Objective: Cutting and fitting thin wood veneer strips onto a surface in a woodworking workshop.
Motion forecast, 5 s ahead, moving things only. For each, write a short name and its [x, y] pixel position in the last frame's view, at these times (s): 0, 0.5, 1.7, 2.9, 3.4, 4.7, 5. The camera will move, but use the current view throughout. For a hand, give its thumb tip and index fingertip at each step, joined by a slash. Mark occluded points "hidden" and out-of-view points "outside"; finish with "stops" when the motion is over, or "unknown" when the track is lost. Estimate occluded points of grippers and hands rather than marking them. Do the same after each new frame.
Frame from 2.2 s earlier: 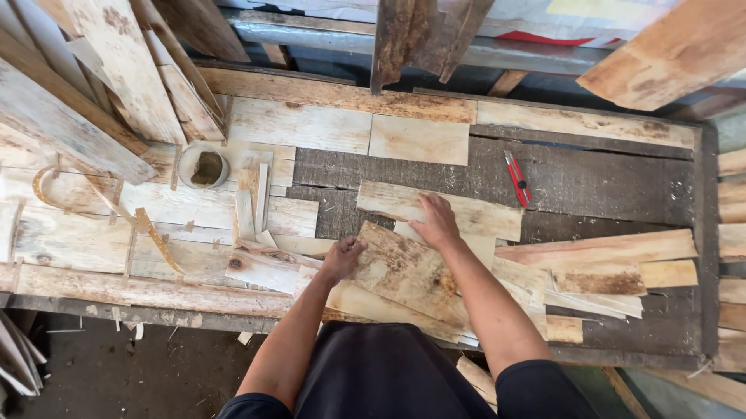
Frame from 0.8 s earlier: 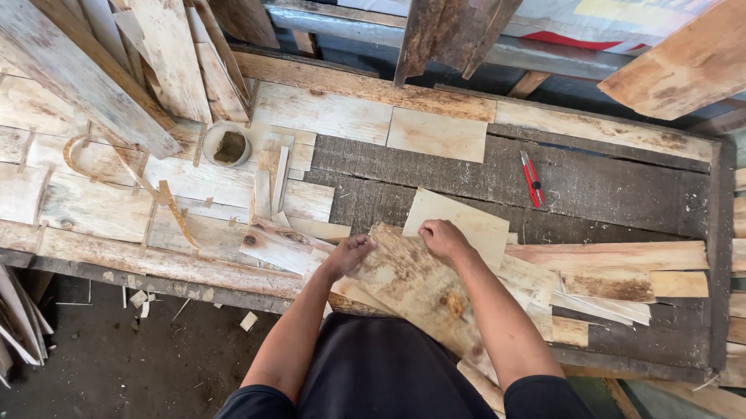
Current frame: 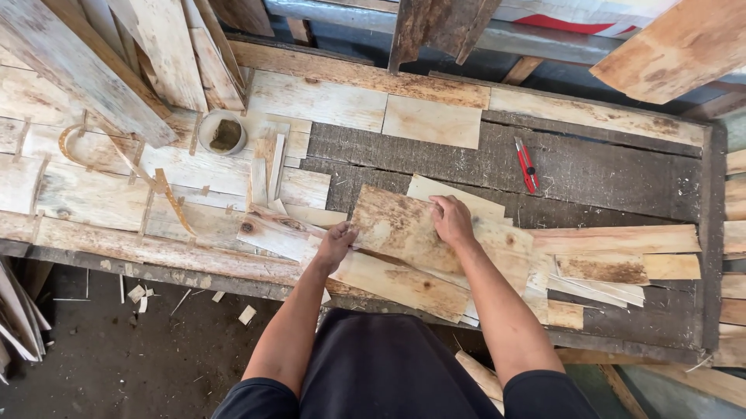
mottled brown veneer sheet: [437, 239] [435, 239] [459, 245] [464, 255] [472, 264] stops
pale rectangular veneer sheet with small knot: [458, 204] [458, 204] [458, 204] [458, 204] [458, 204] [456, 210] [466, 189]
left hand: [358, 229]/[362, 227] [354, 231]/[357, 227] [368, 230]/[372, 235] [372, 250]/[370, 241] [365, 242]/[360, 227] [377, 244]/[366, 236] [400, 239]/[380, 231]
right hand: [431, 210]/[430, 199] [426, 215]/[432, 202] [448, 205]/[456, 211] [435, 226]/[439, 223] [442, 241]/[454, 225] [505, 207]/[505, 202] [517, 204]/[516, 203]

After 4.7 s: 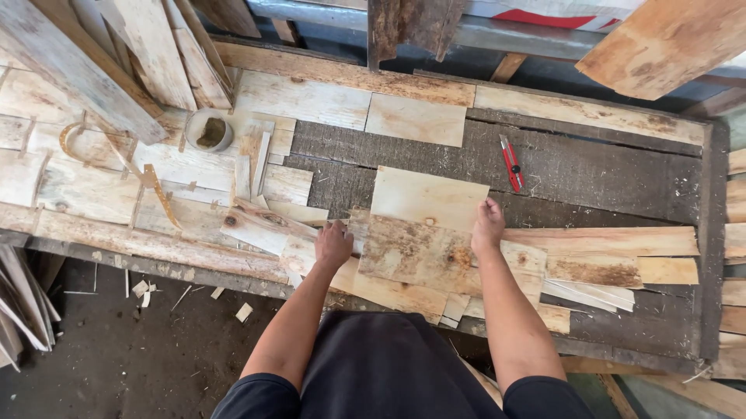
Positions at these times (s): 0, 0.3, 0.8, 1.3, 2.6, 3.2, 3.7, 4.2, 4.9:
mottled brown veneer sheet: [449, 258] [449, 258] [449, 258] [445, 261] [446, 253] [446, 253] [425, 247] [442, 245] [443, 246]
pale rectangular veneer sheet with small knot: [429, 203] [441, 183] [433, 170] [401, 188] [336, 136] [391, 183] [482, 223] [512, 222] [512, 222]
red utility knife: [512, 164] [512, 164] [512, 164] [512, 164] [512, 164] [512, 164] [512, 164] [517, 159] [488, 170]
left hand: [352, 236]/[342, 228] [373, 230]/[355, 223] [369, 233]/[359, 223] [366, 231]/[363, 224] [296, 168]/[286, 165] [358, 191]/[358, 191] [431, 222]/[428, 228] [418, 200]/[418, 200] [378, 218]/[371, 224]
right hand: [482, 201]/[482, 197] [494, 199]/[494, 198] [488, 186]/[490, 183] [445, 193]/[456, 180] [399, 155]/[405, 147] [454, 192]/[456, 193] [529, 224]/[536, 227] [520, 180]/[538, 160] [489, 178]/[498, 168]

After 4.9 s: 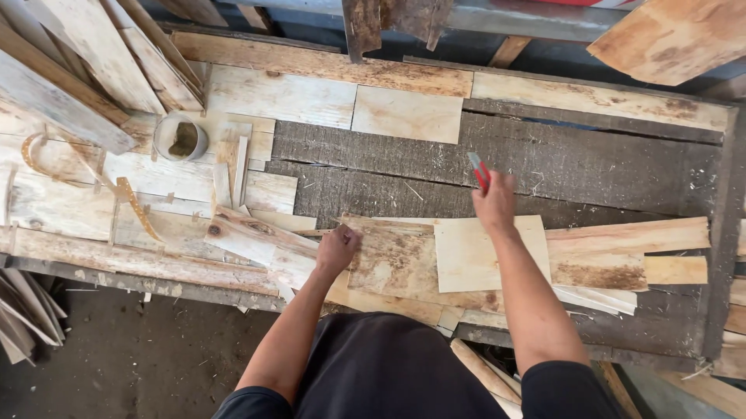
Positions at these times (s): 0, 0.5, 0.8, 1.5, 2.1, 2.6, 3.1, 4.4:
mottled brown veneer sheet: [429, 261] [431, 266] [427, 266] [385, 253] [371, 244] [354, 219] [358, 207] [365, 202]
red utility knife: [480, 175] [442, 224] [453, 218] [461, 227] [398, 211] [389, 203] [387, 231] [372, 226]
left hand: [360, 234]/[352, 238] [365, 240]/[353, 246] [363, 239]/[353, 241] [306, 212]/[311, 209] [284, 197]/[297, 207] [278, 195]/[285, 200] [281, 189]/[290, 193] [279, 198]/[283, 197]
right hand: [479, 189]/[489, 178] [427, 235]/[443, 225] [444, 231]/[455, 223] [445, 238]/[458, 232] [378, 215]/[388, 212] [367, 202]/[373, 198] [364, 226]/[373, 231] [357, 227]/[363, 229]

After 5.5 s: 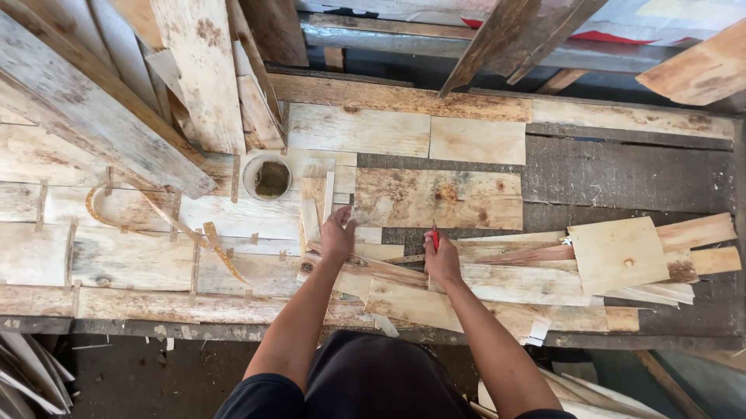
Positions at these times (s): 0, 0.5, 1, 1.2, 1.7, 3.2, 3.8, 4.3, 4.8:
red utility knife: [435, 237] [439, 229] [440, 226] [440, 224] [440, 223] [439, 224] stops
left hand: [354, 220]/[349, 207] [357, 215]/[351, 205] [355, 206]/[352, 206] [356, 203]/[352, 204] [356, 201]/[353, 203] [356, 199]/[353, 202] [356, 198]/[353, 202] [372, 236]/[367, 224] [371, 235]/[362, 207]
right hand: [428, 238]/[427, 235] [427, 231]/[427, 223] [429, 225]/[429, 219] stops

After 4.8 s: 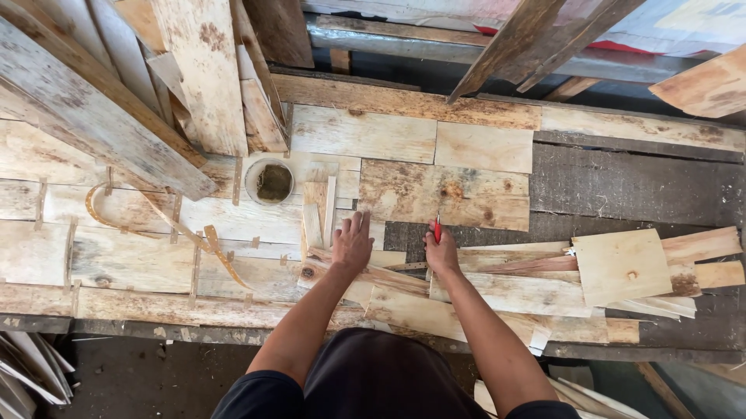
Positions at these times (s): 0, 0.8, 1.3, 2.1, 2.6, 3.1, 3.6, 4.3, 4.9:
red utility knife: [437, 230] [437, 230] [436, 230] [438, 229] [435, 232] [419, 241] [399, 249] [397, 254] [395, 253]
thin white veneer offcut: [330, 209] [330, 209] [330, 209] [330, 209] [328, 205] [305, 198] [311, 206] [308, 203] [300, 206]
left hand: [372, 239]/[365, 210] [375, 238]/[365, 206] [372, 241]/[364, 210] [377, 233]/[369, 209] [362, 228]/[355, 209] [335, 225]/[331, 213] [306, 233]/[287, 208] stops
right hand: [428, 232]/[428, 221] [428, 232]/[428, 221] [427, 232]/[428, 221] [430, 231]/[428, 222] [427, 233]/[426, 228] [411, 243]/[413, 238] [393, 250]/[395, 243] [397, 258]/[399, 247] [398, 259]/[399, 246]

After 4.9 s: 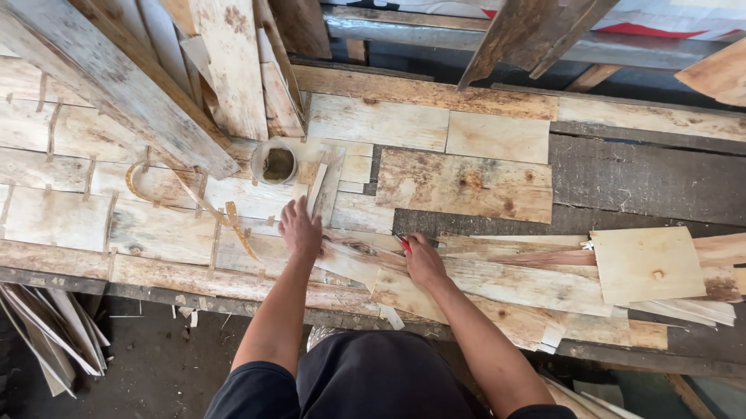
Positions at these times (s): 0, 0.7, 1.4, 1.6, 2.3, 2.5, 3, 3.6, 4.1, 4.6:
red utility knife: [404, 244] [354, 216] [343, 203] [339, 203] [378, 204] [381, 206] [384, 218] stops
short streaked veneer piece: [326, 184] [326, 184] [317, 185] [317, 185] [356, 184] [355, 183] stops
left hand: [320, 218]/[301, 196] [315, 222]/[292, 195] [315, 225]/[293, 197] [315, 223]/[293, 196] [339, 203]/[332, 195] [340, 200]/[343, 197] [342, 200]/[338, 195] [342, 201]/[337, 177] stops
right hand: [407, 250]/[409, 238] [347, 219]/[351, 212] [331, 209]/[337, 206] [331, 209]/[336, 209] [366, 206]/[368, 207] [369, 208]/[370, 204] [376, 219]/[375, 215] stops

